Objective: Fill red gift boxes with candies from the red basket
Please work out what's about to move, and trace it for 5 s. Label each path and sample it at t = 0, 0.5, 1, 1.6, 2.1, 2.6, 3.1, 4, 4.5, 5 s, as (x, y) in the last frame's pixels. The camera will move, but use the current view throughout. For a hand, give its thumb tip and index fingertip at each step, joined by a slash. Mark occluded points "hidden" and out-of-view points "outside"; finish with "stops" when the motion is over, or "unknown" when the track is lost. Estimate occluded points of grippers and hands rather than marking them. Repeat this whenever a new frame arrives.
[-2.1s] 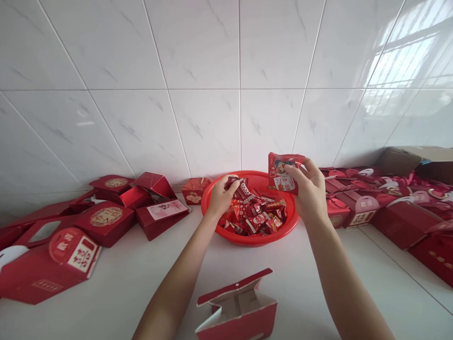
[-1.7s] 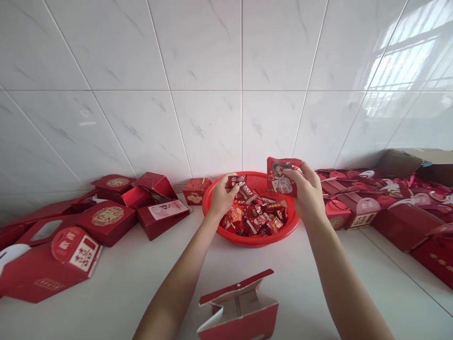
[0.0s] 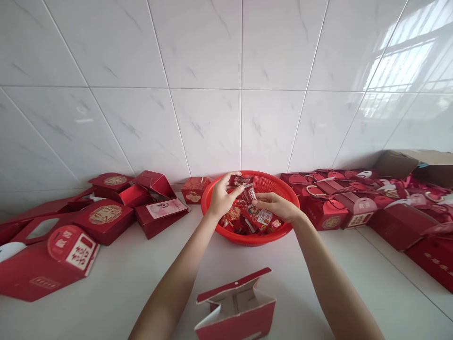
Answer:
red cartoon snack packet: (263, 215) hidden hidden hidden hidden hidden hidden hidden (267, 203) (270, 200)
small candy with white round emblem: hidden hidden hidden hidden hidden (256, 193) (253, 195) (254, 195) (260, 188) (265, 184)
left hand: (244, 185)/(242, 177) (237, 186)/(244, 186) (247, 192)/(247, 181) (247, 191)/(246, 179) (248, 189)/(246, 181) (253, 197)/(257, 189) (256, 200)/(254, 196) (251, 201)/(253, 185) (249, 195)/(250, 183) (238, 233)/(248, 226)
right hand: (251, 202)/(246, 205) (257, 188)/(252, 188) (263, 192)/(255, 179) (256, 190)/(254, 192) (257, 192)/(258, 194) (260, 188)/(264, 195) (258, 190)/(260, 197) (255, 195)/(256, 199) (262, 186)/(264, 191) (268, 181)/(269, 187)

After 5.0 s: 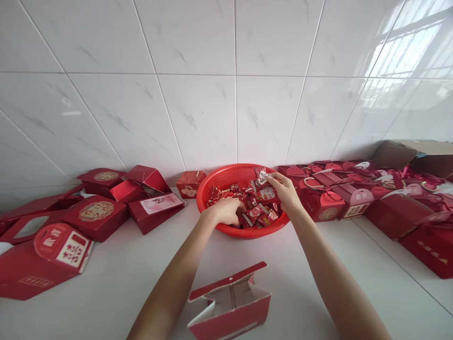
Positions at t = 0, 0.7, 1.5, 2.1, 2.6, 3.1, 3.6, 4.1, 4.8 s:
red gift box with oval window: (231, 306) (231, 306) (231, 306) (231, 306) (231, 306) (242, 287) (245, 265) stops
red cartoon snack packet: (267, 193) (267, 195) (266, 197) (266, 198) (265, 196) (260, 189) (256, 233) (244, 218) hidden
small candy with white round emblem: (262, 177) (259, 180) (256, 185) (256, 186) (254, 183) (254, 195) (252, 239) hidden hidden
left hand: (235, 227)/(246, 219) (238, 229)/(244, 219) (240, 183)/(239, 183) (236, 182)/(239, 178) (232, 192)/(235, 203) (228, 248)/(232, 258) (244, 269)/(248, 231) (242, 260)/(249, 230) (244, 266)/(249, 223)
right hand: (265, 174)/(266, 180) (261, 176)/(263, 183) (259, 178)/(261, 185) (258, 179)/(262, 187) (259, 175)/(261, 183) (260, 183)/(261, 192) (252, 225)/(256, 231) (253, 218)/(230, 198) (237, 253)/(242, 265)

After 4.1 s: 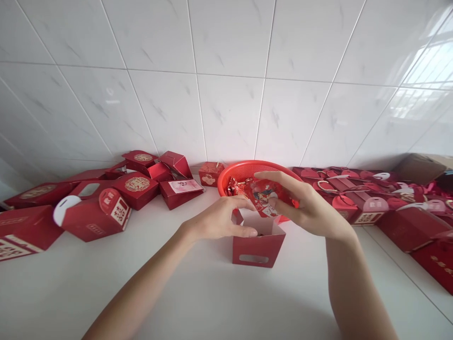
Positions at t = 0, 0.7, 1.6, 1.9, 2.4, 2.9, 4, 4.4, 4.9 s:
red gift box with oval window: (257, 242) (256, 242) (257, 237) (255, 236) (251, 231) (251, 241) (250, 241) (418, 258) hidden
red cartoon snack packet: (265, 197) hidden (253, 255) (253, 254) (249, 248) (249, 258) (247, 259) (393, 270) hidden
left hand: (258, 234)/(264, 213) (259, 238)/(264, 208) (253, 220)/(261, 213) (254, 213)/(258, 209) (248, 199)/(248, 199) (248, 223)/(250, 221) (250, 215)/(253, 209) (252, 211)/(251, 209) (251, 211)/(252, 209)
right hand: (272, 199)/(255, 180) (255, 226)/(257, 237) (266, 208)/(257, 208) (269, 204)/(261, 188) (266, 203)/(260, 199) (263, 212)/(267, 215) (266, 224)/(273, 232) outside unknown

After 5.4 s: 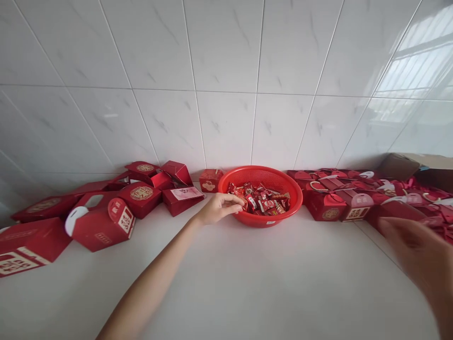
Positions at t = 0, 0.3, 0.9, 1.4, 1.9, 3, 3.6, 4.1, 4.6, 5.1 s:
red gift box with pink label: (183, 200) (182, 197) (184, 199) (186, 225) (277, 256) (271, 253) (267, 266) stops
left hand: (240, 206)/(242, 205) (194, 198)/(199, 196) (195, 202)/(188, 183) (192, 226)/(196, 195) (271, 262)/(270, 213) (271, 226)/(270, 231) (272, 220)/(270, 228) (256, 211)/(259, 214) (251, 214)/(253, 221) (259, 219)/(267, 197)

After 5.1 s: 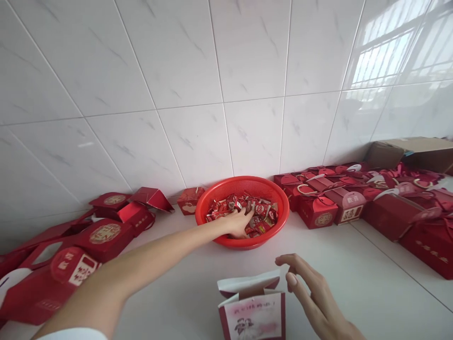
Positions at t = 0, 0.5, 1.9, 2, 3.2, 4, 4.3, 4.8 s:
red plastic basket of candies: (242, 212) (242, 212) (236, 210) (240, 209) (241, 204) (239, 202) (236, 202) (242, 199)
left hand: (247, 241)/(254, 211) (248, 241)/(250, 223) (251, 236)/(252, 215) (254, 237)/(256, 215) (248, 228)/(257, 212) (255, 225)/(258, 208) (252, 222)/(254, 206) (252, 221)/(254, 199)
right hand: (289, 275)/(276, 268) (287, 270)/(275, 267) (283, 252)/(278, 252) (283, 250)/(278, 250) (268, 236)/(271, 248) (265, 234)/(267, 253) stops

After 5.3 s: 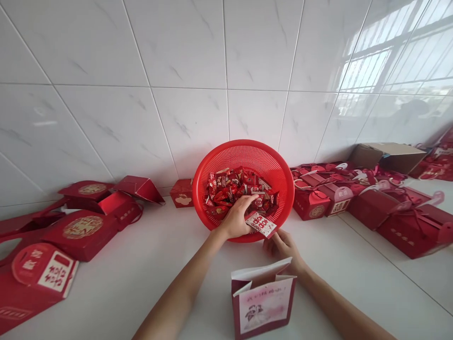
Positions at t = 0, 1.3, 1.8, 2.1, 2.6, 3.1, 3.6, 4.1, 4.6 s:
white and red double-happiness packet: (260, 224) (240, 191) (253, 204) (252, 206) (256, 212) (257, 213) (232, 190) (226, 192) (232, 196)
left hand: (257, 223)/(261, 196) (240, 195)/(243, 186) (252, 210)/(250, 193) (254, 211)/(250, 193) (257, 217)/(255, 198) (259, 221)/(257, 202) (239, 192)/(235, 180) (231, 198)/(226, 186) (241, 206)/(233, 188)
right hand: (270, 227)/(266, 246) (269, 224)/(264, 243) (267, 225)/(262, 239) stops

